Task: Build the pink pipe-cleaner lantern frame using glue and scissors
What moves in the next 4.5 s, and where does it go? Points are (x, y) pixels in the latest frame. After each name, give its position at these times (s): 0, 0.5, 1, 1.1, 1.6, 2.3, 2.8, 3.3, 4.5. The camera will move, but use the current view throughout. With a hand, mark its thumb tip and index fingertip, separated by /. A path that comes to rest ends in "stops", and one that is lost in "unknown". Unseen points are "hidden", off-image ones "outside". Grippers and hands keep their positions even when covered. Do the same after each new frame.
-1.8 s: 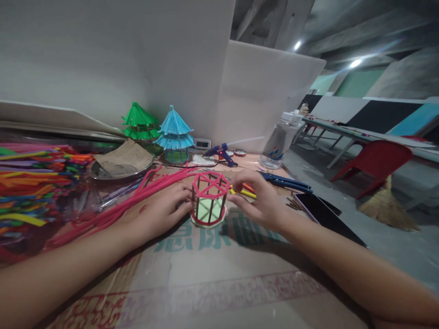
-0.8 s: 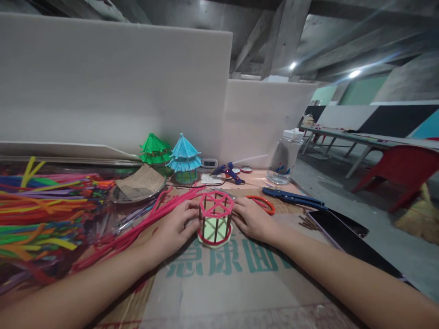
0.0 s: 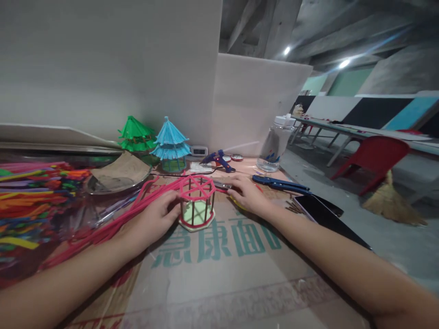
pink pipe-cleaner lantern frame: (198, 202) (206, 208) (204, 207) (205, 208) (200, 198) (198, 190) stops
short pink pipe cleaner: hidden hidden (220, 165) (233, 158) (217, 171) (191, 226) (206, 212) (208, 214) (208, 210)
left hand: (184, 203)/(186, 205) (185, 216)/(192, 213) (183, 205)/(185, 199) (186, 211)/(187, 206) (187, 206)/(190, 211) (172, 193)/(176, 194) (197, 228)/(203, 221) (195, 223)/(201, 223) (195, 217)/(200, 214)
right hand: (228, 190)/(222, 185) (225, 196)/(225, 196) (231, 183)/(231, 186) (238, 176)/(237, 179) (239, 194)/(237, 193) (221, 216)/(218, 221) (219, 209)/(215, 211) (220, 210)/(218, 213) (225, 204)/(222, 206)

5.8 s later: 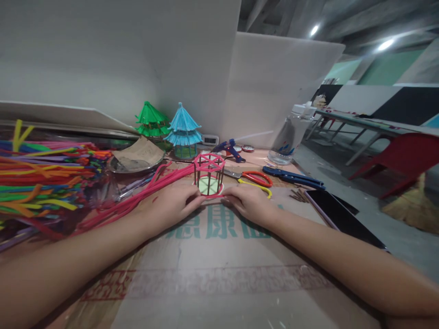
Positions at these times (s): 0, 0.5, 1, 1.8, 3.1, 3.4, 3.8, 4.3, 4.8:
left hand: (205, 198)/(199, 203) (208, 202)/(207, 191) (212, 211)/(215, 203) (212, 227)/(214, 227) (207, 195)/(201, 206) (208, 198)/(207, 202) (206, 196)/(201, 208) (207, 200)/(207, 206) (204, 193)/(200, 203)
right hand: (224, 198)/(223, 198) (227, 196)/(223, 197) (223, 207)/(219, 207) (227, 194)/(223, 194) (228, 200)/(224, 202) (227, 198)/(223, 198) (232, 183)/(235, 182) (228, 168)/(228, 157) (236, 158)/(234, 163)

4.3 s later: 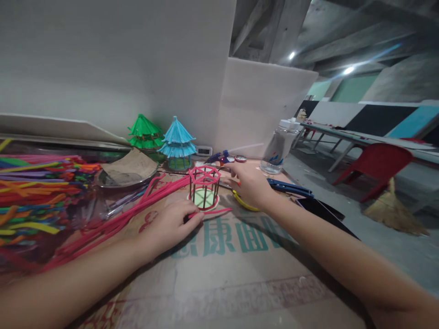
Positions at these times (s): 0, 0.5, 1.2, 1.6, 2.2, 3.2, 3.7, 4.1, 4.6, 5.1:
short pink pipe cleaner: (211, 212) (207, 207) (209, 205) (212, 209) (211, 203) (211, 224) (211, 228) (212, 228) (214, 227) (216, 221)
left hand: (204, 213)/(203, 220) (200, 207)/(196, 217) (200, 206)/(198, 217) (203, 209)/(201, 218) (199, 204)/(198, 210) (207, 225)/(209, 230) (213, 234)/(209, 235) (211, 232)/(207, 233) (208, 227)/(204, 230) (206, 224)/(199, 232)
right hand: (223, 179)/(223, 169) (231, 170)/(228, 174) (216, 179)/(217, 189) (214, 183)/(220, 189) (232, 166)/(234, 174) (219, 229)/(215, 227) (217, 230)/(214, 232) (218, 229)/(216, 232) (224, 222)/(219, 230) (229, 214)/(226, 220)

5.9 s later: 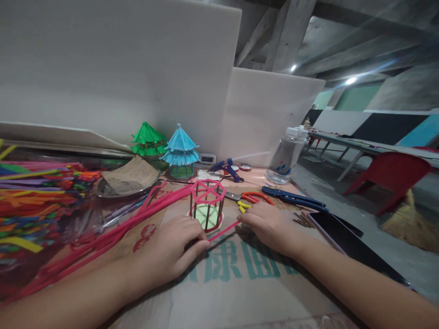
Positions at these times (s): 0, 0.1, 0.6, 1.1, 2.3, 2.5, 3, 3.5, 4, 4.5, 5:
pink pipe-cleaner lantern frame: (207, 205) (207, 205) (207, 205) (207, 205) (207, 205) (207, 215) (222, 236) stops
short pink pipe cleaner: (223, 231) (223, 230) (212, 252) (218, 246) (221, 246) (229, 247) (230, 223) (230, 201) (218, 192) (203, 196) (202, 195)
left hand: (208, 241)/(200, 251) (208, 241)/(201, 250) (214, 257)/(206, 261) (210, 253)/(201, 261) (182, 199)/(185, 199) (194, 207)/(200, 203) (209, 247)/(202, 252) (193, 204)/(196, 206) (208, 179)/(193, 189) (205, 198)/(201, 202) (204, 196)/(186, 202)
right hand: (245, 219)/(242, 226) (245, 218)/(241, 225) (223, 254)/(216, 259) (229, 244)/(225, 249) (233, 245)/(225, 250) (236, 245)/(234, 249) (233, 194)/(229, 203) (237, 198)/(233, 204) (236, 197)/(231, 204) (234, 198)/(228, 204) (233, 197)/(227, 203)

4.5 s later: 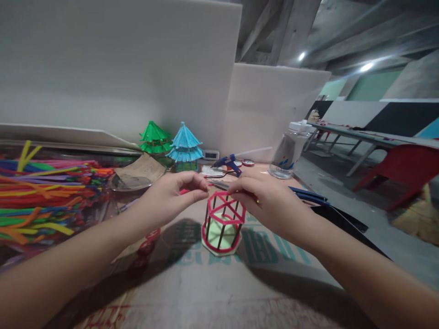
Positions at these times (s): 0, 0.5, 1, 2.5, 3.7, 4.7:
pink pipe-cleaner lantern frame: (223, 223) (223, 223) (223, 223) (223, 223) (226, 225) (212, 228)
left hand: (208, 191)/(204, 195) (206, 189)/(191, 194) (210, 191)/(197, 196) unknown
right hand: (234, 191)/(229, 197) (233, 190)/(228, 196) (229, 192)/(224, 197) (235, 167)/(239, 173) (230, 170)/(232, 169) unknown

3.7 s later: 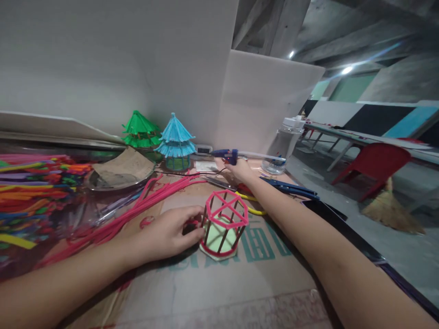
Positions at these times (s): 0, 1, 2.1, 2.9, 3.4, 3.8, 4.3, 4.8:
pink pipe-cleaner lantern frame: (224, 225) (209, 231) (207, 229) (207, 229) (205, 223) (205, 226) (207, 229) (207, 229)
blue hot glue gun: (227, 155) hidden (252, 213) (260, 203) (253, 210) (252, 209) (252, 212) (253, 214)
left hand: (204, 231)/(206, 230) (189, 219)/(199, 213) (186, 215)/(197, 208) (188, 215)/(197, 210) (187, 211)/(193, 203) (187, 212)/(191, 208) (187, 213)/(189, 213) (186, 214)/(187, 216)

